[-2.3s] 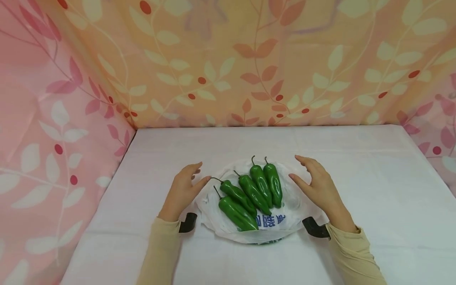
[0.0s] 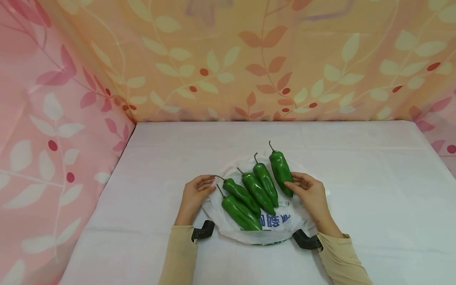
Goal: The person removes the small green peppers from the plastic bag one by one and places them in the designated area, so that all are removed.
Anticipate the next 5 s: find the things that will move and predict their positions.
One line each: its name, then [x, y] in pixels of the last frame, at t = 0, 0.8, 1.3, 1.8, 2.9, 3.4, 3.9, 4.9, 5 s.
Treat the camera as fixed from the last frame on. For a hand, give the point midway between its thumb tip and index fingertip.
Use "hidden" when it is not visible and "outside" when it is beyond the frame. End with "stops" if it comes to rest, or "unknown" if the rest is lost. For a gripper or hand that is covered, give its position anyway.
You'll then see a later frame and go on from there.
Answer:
green pepper: [281, 173] [293, 155] [297, 149] [298, 146] [293, 142] stops
right hand: [288, 179] [299, 161] [303, 154] [304, 151] [301, 146] [308, 150] [291, 167] [268, 186] [268, 186]

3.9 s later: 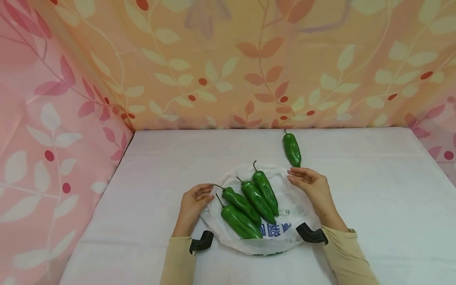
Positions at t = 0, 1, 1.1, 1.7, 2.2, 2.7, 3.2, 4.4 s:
green pepper: [266, 191] [264, 189] [264, 190] [264, 190] [264, 191] [265, 189] [269, 186] [292, 161]
right hand: [290, 174] [268, 195] [268, 194] [269, 195] [269, 199] [271, 196] [275, 192] [297, 171]

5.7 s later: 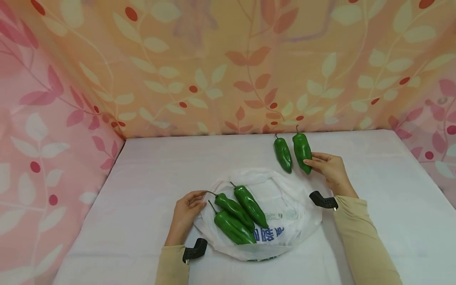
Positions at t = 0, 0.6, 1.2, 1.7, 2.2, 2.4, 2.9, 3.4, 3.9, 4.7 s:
right hand: [307, 156] [304, 156] [302, 158] [301, 157] [311, 163] [312, 168] [302, 173] [287, 179] [271, 189] [253, 207]

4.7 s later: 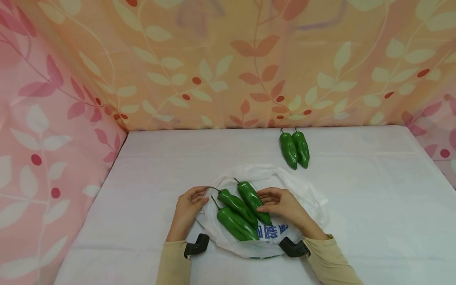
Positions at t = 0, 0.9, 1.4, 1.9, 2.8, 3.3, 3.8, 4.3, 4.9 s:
green pepper: [253, 201] [257, 197] [264, 199] [266, 198] [272, 187] [280, 182] [286, 178] [291, 175] [297, 172]
right hand: [256, 203] [260, 201] [268, 203] [273, 203] [281, 192] [287, 187] [293, 183] [298, 180] [303, 177]

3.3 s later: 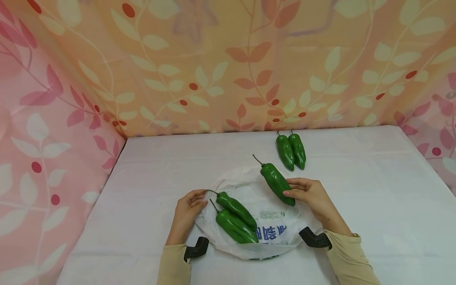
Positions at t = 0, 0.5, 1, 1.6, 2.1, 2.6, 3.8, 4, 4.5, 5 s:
green pepper: [277, 184] [283, 179] [288, 177] [294, 173] [303, 167] [310, 160] [312, 151] [311, 151] stops
right hand: [284, 188] [290, 184] [295, 181] [300, 178] [308, 173] [316, 165] [315, 153] stops

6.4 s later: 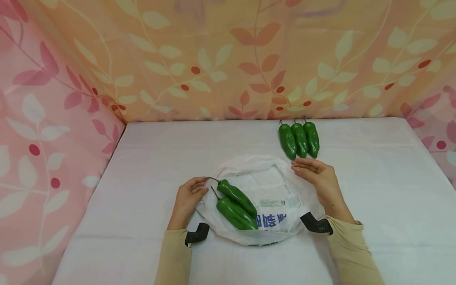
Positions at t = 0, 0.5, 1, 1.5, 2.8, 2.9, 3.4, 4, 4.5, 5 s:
green pepper: [238, 196] [238, 196] [237, 196] [237, 194] [241, 192] [241, 190] [246, 187] [257, 177] [272, 168] [290, 160]
right hand: [295, 165] [266, 181] [245, 199] [246, 198] [248, 197] [249, 196] [253, 191] [264, 182] [280, 173] [297, 166]

